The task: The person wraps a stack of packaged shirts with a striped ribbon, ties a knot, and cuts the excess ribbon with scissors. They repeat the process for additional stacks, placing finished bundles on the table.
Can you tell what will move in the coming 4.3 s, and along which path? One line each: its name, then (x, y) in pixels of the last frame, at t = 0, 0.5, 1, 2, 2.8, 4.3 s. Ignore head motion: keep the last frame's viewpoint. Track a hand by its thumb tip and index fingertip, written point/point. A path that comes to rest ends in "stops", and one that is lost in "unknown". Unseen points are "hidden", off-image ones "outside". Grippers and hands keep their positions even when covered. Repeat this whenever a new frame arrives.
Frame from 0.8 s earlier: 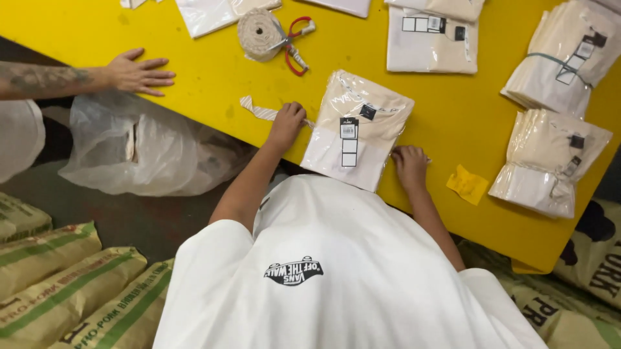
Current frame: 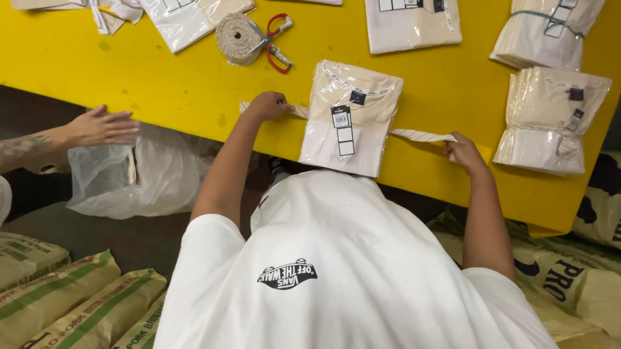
striped white ribbon strip: (408, 134) (405, 131) (373, 97) (364, 105) (369, 113) (363, 122)
left hand: (292, 107)/(285, 109) (255, 79)/(256, 86) (365, 107)/(366, 104) (358, 108)/(361, 94) (356, 119)/(364, 113) (353, 111)/(356, 116)
right hand: (448, 143)/(444, 139) (473, 120)/(472, 119) (369, 108)/(372, 89) (373, 102)/(371, 94) (385, 107)/(372, 108) (371, 133)/(374, 127)

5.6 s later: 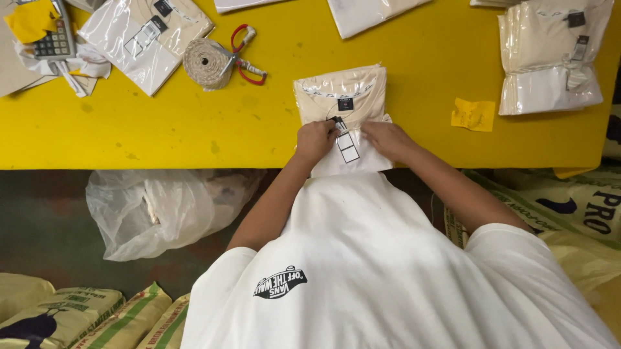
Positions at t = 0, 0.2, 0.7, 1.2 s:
striped white ribbon strip: (349, 126) (347, 125) (341, 126) (336, 135)
right hand: (365, 134)/(361, 134) (361, 135)/(350, 130) (339, 142)/(339, 139) (341, 142)/(335, 139)

